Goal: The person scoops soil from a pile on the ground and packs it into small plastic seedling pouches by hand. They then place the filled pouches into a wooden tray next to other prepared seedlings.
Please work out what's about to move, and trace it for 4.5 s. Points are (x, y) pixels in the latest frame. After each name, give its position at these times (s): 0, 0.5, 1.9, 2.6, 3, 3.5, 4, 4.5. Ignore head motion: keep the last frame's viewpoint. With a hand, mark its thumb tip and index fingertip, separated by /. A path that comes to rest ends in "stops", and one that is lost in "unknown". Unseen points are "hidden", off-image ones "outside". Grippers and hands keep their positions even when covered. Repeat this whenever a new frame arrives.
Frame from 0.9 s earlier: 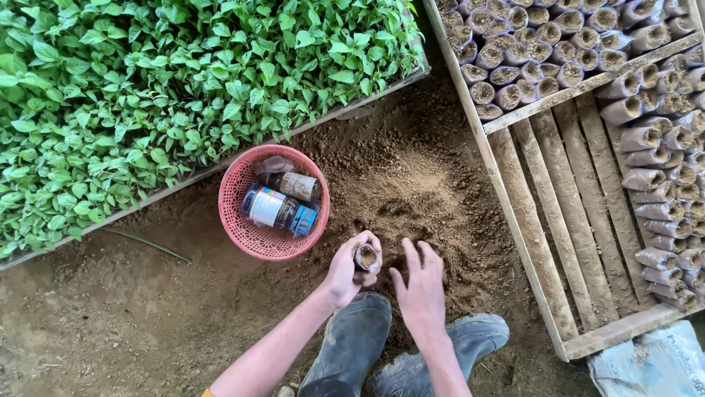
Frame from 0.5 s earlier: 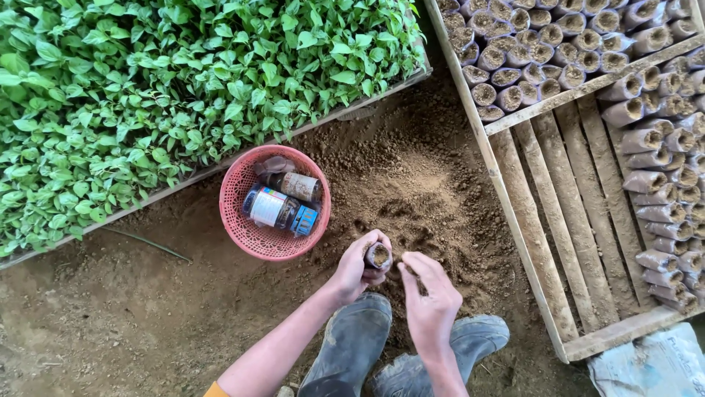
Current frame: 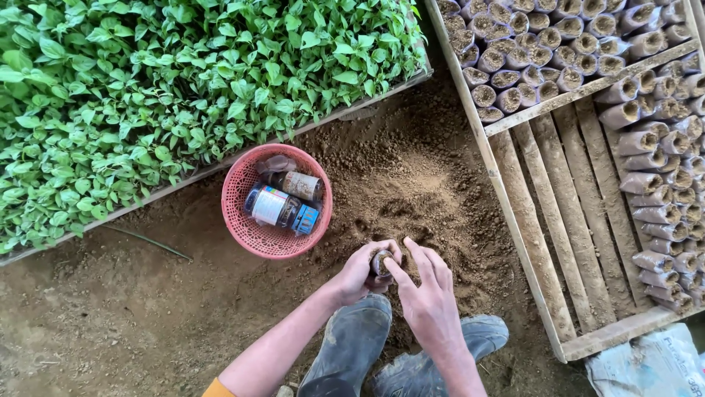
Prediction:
left hand: (385, 246)/(396, 262) (391, 248)/(398, 266) (373, 236)/(383, 250) (387, 249)/(394, 269) (383, 250)/(393, 267) (388, 258)/(395, 277) (384, 250)/(389, 269) (374, 236)/(383, 251)
right hand: (398, 283)/(389, 259) (386, 288)/(395, 270) (408, 268)/(410, 256) (395, 288)/(379, 260) (388, 294)/(377, 266) (393, 291)/(396, 286) (392, 290)/(399, 279) (424, 278)/(427, 262)

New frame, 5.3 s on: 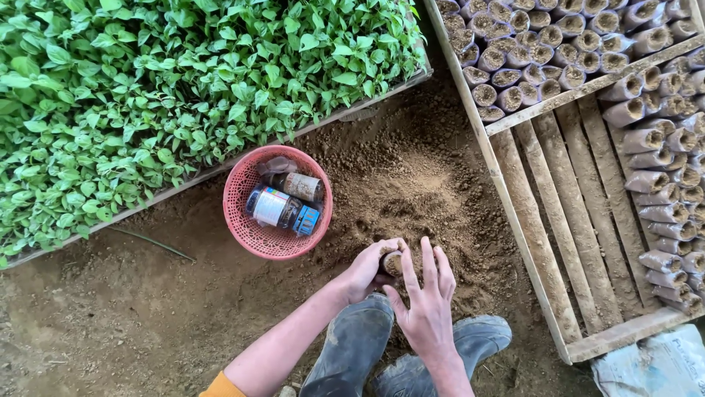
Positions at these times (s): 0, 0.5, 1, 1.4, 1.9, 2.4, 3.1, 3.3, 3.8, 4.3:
right hand: (383, 287)/(403, 251) (388, 288)/(404, 252) (395, 293)/(388, 258) (394, 290)/(394, 252) (392, 287)/(385, 252) (392, 286)/(384, 254) (395, 286)/(387, 257) (400, 287)/(389, 257) (386, 289)/(398, 250) (394, 284)/(400, 253)

